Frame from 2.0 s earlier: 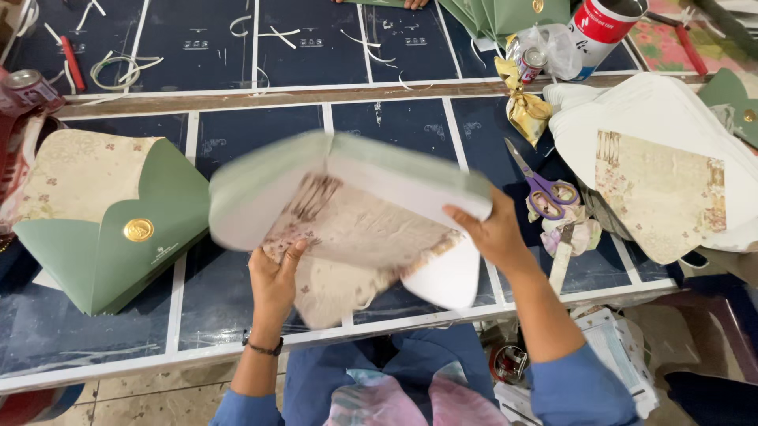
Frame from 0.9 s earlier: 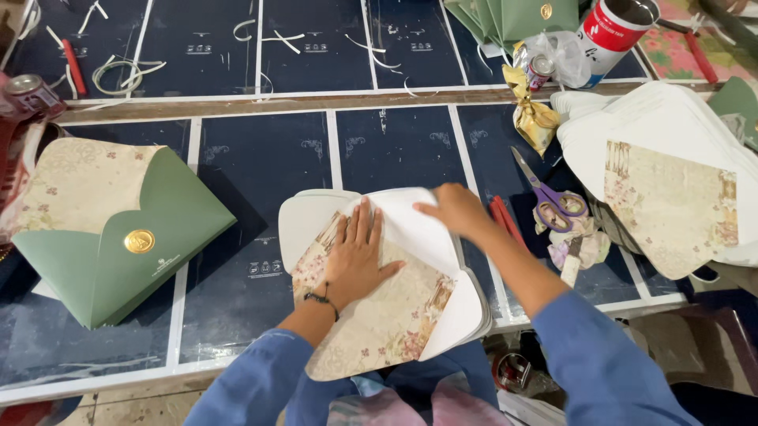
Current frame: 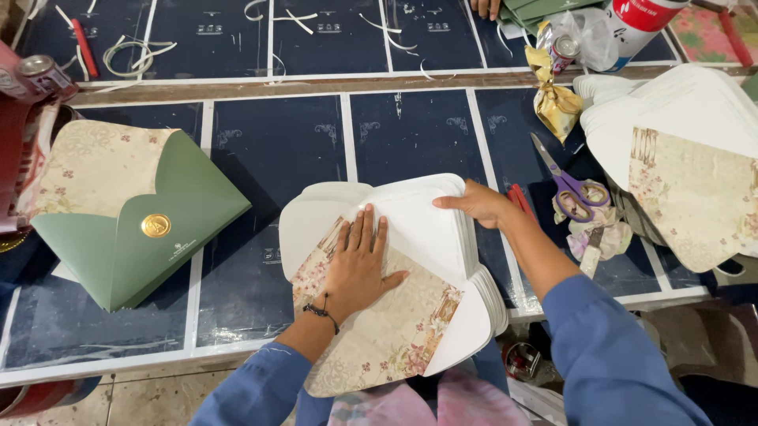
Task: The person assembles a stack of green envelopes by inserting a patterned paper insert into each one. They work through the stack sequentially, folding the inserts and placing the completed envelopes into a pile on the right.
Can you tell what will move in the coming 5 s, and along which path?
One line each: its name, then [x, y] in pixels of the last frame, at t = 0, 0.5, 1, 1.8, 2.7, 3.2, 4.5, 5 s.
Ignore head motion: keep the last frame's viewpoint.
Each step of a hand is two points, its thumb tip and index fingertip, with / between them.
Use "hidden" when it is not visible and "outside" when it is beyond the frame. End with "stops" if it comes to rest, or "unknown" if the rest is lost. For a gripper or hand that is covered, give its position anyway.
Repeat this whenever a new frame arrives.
stack of unfolded envelopes with floral liners: [391, 278] [385, 288] [377, 295] [365, 311] [396, 202] stops
left hand: [411, 275]/[384, 221] [402, 293]/[386, 237] [394, 302]/[389, 252] [385, 319]/[376, 268] [418, 204]/[395, 165] [417, 212]/[405, 173] [402, 211]/[371, 171] [423, 216]/[412, 174]
right hand: [428, 204]/[431, 198] [422, 220]/[434, 209] [422, 226]/[425, 212] [416, 258]/[431, 250] [412, 133]/[429, 118] [413, 53]/[439, 7] [436, 201]/[462, 171] [493, 222]/[543, 192]

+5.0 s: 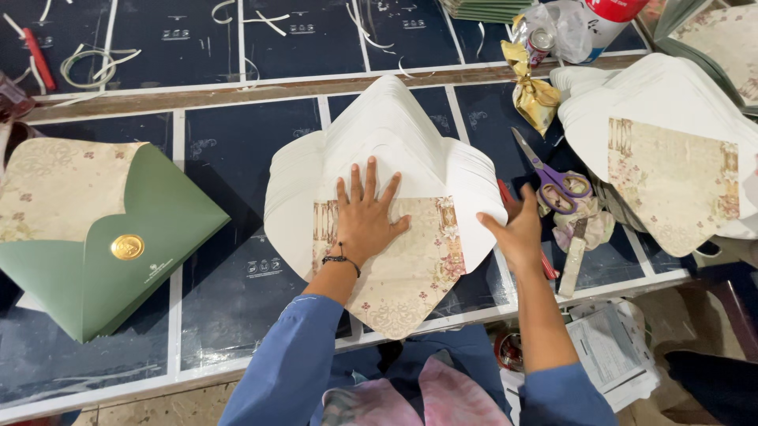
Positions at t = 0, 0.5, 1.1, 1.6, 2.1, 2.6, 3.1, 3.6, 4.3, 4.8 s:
stack of unfolded envelopes with floral liners: [386, 206] [380, 187] [375, 176] [373, 177] [380, 187] [379, 187] [378, 193] [379, 197] [379, 206] [380, 212]
shorter red stick: [505, 198] [505, 198] [507, 219] [439, 139] [397, 136] [411, 123] [409, 117] [407, 125] [397, 204] [401, 217]
left hand: [409, 218]/[396, 176] [406, 202]/[392, 159] [411, 198]/[387, 151] [412, 198]/[388, 150] [410, 210]/[388, 161] [414, 213]/[387, 167] [414, 219]/[387, 174] [415, 227]/[387, 180] [415, 242]/[387, 194] [417, 250]/[388, 202]
right hand: [480, 219]/[527, 185] [456, 206]/[465, 204] [506, 242]/[513, 232] [461, 178]/[443, 140] [416, 185]/[416, 163] [427, 174]/[427, 149] [431, 157]/[427, 134] [430, 154]/[426, 132] [432, 241]/[420, 216] [440, 252]/[429, 226]

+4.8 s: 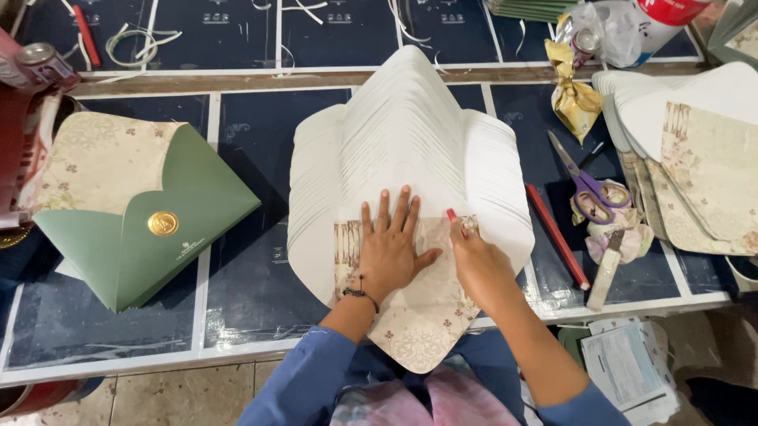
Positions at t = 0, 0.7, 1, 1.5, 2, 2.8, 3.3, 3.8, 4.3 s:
stack of unfolded envelopes with floral liners: [407, 209] [413, 216] [413, 217] [414, 217] [413, 218] [408, 224] [407, 222] [409, 225] [407, 230]
shorter red stick: [452, 218] [370, 217] [356, 142] [356, 159] [447, 161] [452, 256] [457, 259] [454, 214] [452, 224]
left hand: [443, 252]/[417, 200] [426, 263]/[427, 225] [440, 259]/[428, 223] [433, 262]/[428, 230] [447, 265]/[429, 220] [444, 279]/[426, 231] [422, 255]/[415, 207] [437, 207]/[402, 168] [433, 215]/[403, 176]
right hand: [467, 256]/[456, 228] [390, 243]/[382, 227] [370, 163]/[362, 148] [368, 185]/[362, 164] [456, 185]/[450, 163] [468, 292]/[459, 267] [470, 302]/[460, 272] [466, 240]/[455, 219] [467, 261]/[458, 238]

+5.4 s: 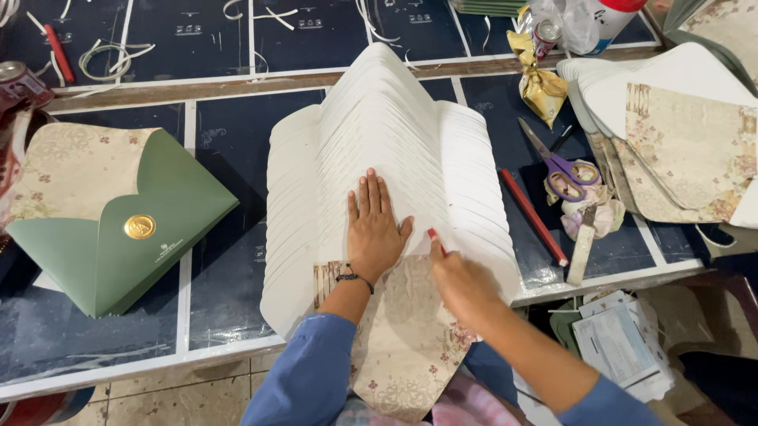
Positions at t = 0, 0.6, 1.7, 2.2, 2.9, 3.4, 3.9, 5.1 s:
shorter red stick: [432, 235] [482, 191] [536, 178] stops
left hand: [412, 219]/[381, 181] [413, 222]/[381, 184] [413, 220]/[381, 183] [414, 224]/[381, 187] [414, 225]/[382, 187] [415, 229]/[381, 190] [414, 229]/[382, 191] [414, 235]/[387, 196]
right hand: [450, 275]/[438, 249] [491, 219]/[482, 199] [414, 147]/[416, 150] [412, 152]/[413, 153] [414, 142]/[420, 148] [415, 146]/[417, 149] [413, 141]/[427, 138] [413, 147]/[427, 135]

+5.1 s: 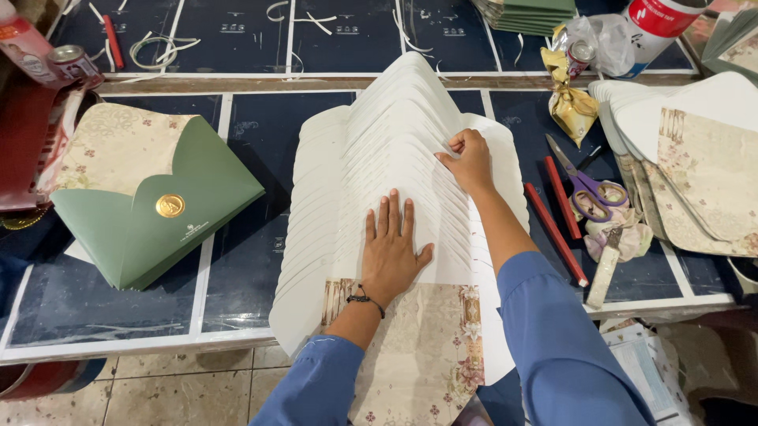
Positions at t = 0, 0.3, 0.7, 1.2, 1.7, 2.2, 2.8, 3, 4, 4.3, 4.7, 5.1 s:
left hand: [432, 244]/[408, 202] [432, 244]/[409, 203] [432, 245]/[409, 204] [431, 245]/[408, 204] [432, 252]/[409, 210] [433, 251]/[409, 209] [432, 250]/[409, 210] [431, 251]/[408, 210] [432, 244]/[410, 199] [436, 208]/[410, 168] stops
right hand: [438, 158]/[452, 147] [438, 157]/[452, 145] [437, 154]/[452, 148] [440, 147]/[441, 148] [442, 148]/[451, 144] [434, 153]/[445, 150] [437, 148]/[440, 151] [437, 148]/[439, 150] [433, 321]/[436, 290] [436, 322]/[437, 292] [477, 228]/[475, 213] [483, 157]/[494, 150]

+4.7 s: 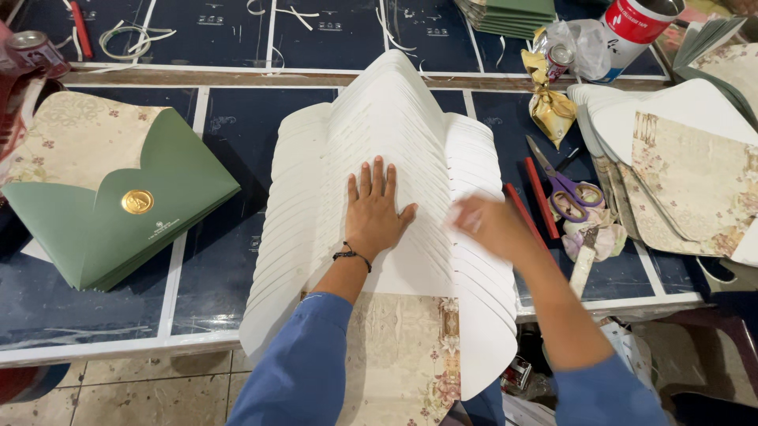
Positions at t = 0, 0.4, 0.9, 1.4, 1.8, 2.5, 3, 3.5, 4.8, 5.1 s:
stack of unfolded envelopes with floral liners: [381, 243] [385, 238] [392, 212] stops
cream-handled knife: [583, 265] [583, 265] [583, 265] [583, 265] [583, 265] [583, 265] [583, 265] [583, 265] [583, 265] [600, 262]
left hand: [417, 204]/[391, 169] [415, 203]/[391, 168] [421, 173]/[399, 139] [423, 169]/[399, 137] [422, 168]/[399, 137] [423, 170]/[400, 137] [423, 169]/[400, 137] [422, 175]/[399, 141] [422, 185]/[403, 146] [425, 185]/[403, 147]
right hand: [458, 227]/[456, 212] [465, 156]/[476, 150] [468, 141]/[481, 126] [430, 122]/[438, 125] [430, 123]/[432, 129] [431, 120]/[446, 110] [430, 113]/[433, 118] [429, 119]/[432, 122] [603, 225]/[599, 225] [590, 269]/[606, 251]

